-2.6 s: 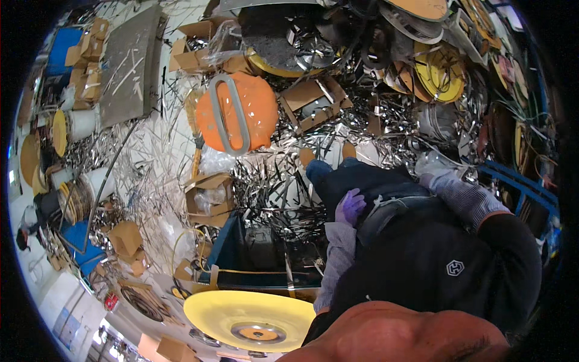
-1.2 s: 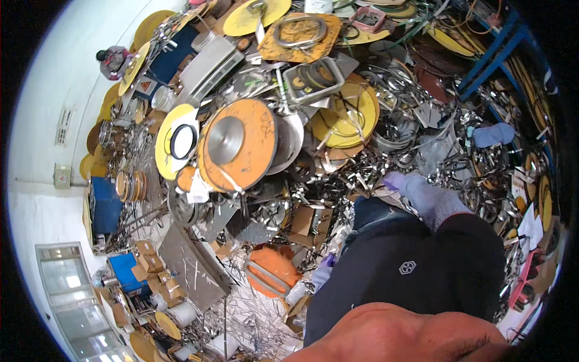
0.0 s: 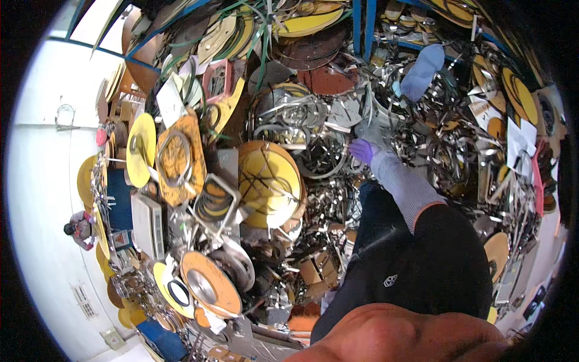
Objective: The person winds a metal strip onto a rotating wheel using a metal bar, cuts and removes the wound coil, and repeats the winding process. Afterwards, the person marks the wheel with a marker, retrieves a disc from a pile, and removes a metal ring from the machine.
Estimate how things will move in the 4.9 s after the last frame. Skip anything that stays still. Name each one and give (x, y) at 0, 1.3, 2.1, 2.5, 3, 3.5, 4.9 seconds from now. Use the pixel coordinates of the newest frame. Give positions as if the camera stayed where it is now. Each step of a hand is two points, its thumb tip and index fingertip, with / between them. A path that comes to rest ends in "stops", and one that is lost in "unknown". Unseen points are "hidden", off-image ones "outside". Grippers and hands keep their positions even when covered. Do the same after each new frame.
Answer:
reddish-brown disc: (327, 79) (327, 79) (325, 69) (327, 120) (346, 227) (369, 282) (393, 324)
bunch of scrap metal strips: hidden (361, 108) (391, 131) (395, 142) (388, 144) (374, 189) (324, 320)
left hand: (329, 273)/(329, 270) (337, 119)/(337, 117) (318, 86)/(318, 84) (310, 145)/(313, 143) (354, 264)/(346, 260) (383, 299)/(380, 296) (421, 324)/(417, 320)
right hand: (363, 138)/(353, 140) (355, 97)/(356, 95) (398, 134)/(396, 134) (396, 136)/(395, 138) (391, 146)/(391, 147) (375, 192)/(376, 189) (331, 317)/(326, 316)

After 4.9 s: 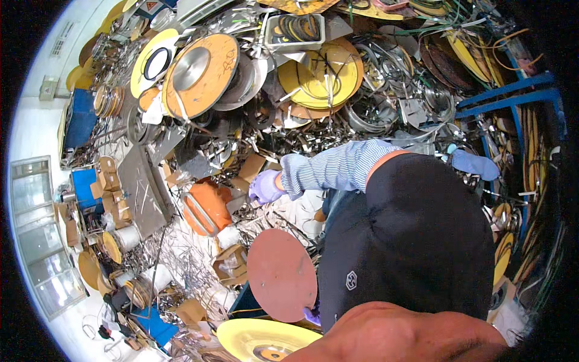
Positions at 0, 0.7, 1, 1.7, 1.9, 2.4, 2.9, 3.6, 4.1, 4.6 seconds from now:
reddish-brown disc: (282, 274) (304, 354) outside (465, 305) (476, 283) (416, 326) (321, 327) (317, 334) stops
long flat metal bar: hidden hidden hidden hidden hidden hidden hidden (215, 297) (216, 316) (246, 351)
bunch of scrap metal strips: (251, 201) (220, 250) (209, 287) (331, 355) (346, 346) hidden hidden hidden hidden hidden
left hand: (301, 300)/(300, 294) (346, 350)/(341, 351) outside (468, 283)/(469, 285) (474, 266)/(474, 267) (433, 306)/(430, 303) (350, 322)/(348, 321) (290, 357)/outside (270, 348)/(268, 350) (267, 348)/(266, 351)
right hand: (261, 204)/(256, 200) (212, 254)/(212, 250) (204, 294)/(204, 292) outside/(331, 358) (350, 352)/(349, 350) (350, 329)/(354, 334) (236, 323)/(234, 327) (206, 293)/(206, 287) (183, 305)/(177, 302) (233, 341)/(232, 344)

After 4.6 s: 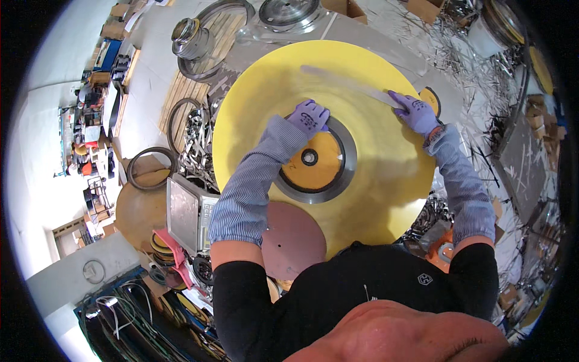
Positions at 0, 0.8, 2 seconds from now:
coiled metal ring: (313, 158) (307, 158) (273, 240)
long flat metal bar: (357, 87) (371, 97) (371, 97)
left hand: (327, 131)/(324, 115) (275, 152)/(249, 147) (262, 242)/(243, 235)
right hand: (395, 111)/(391, 92) (332, 131)/(330, 103) (289, 211)/(282, 186)

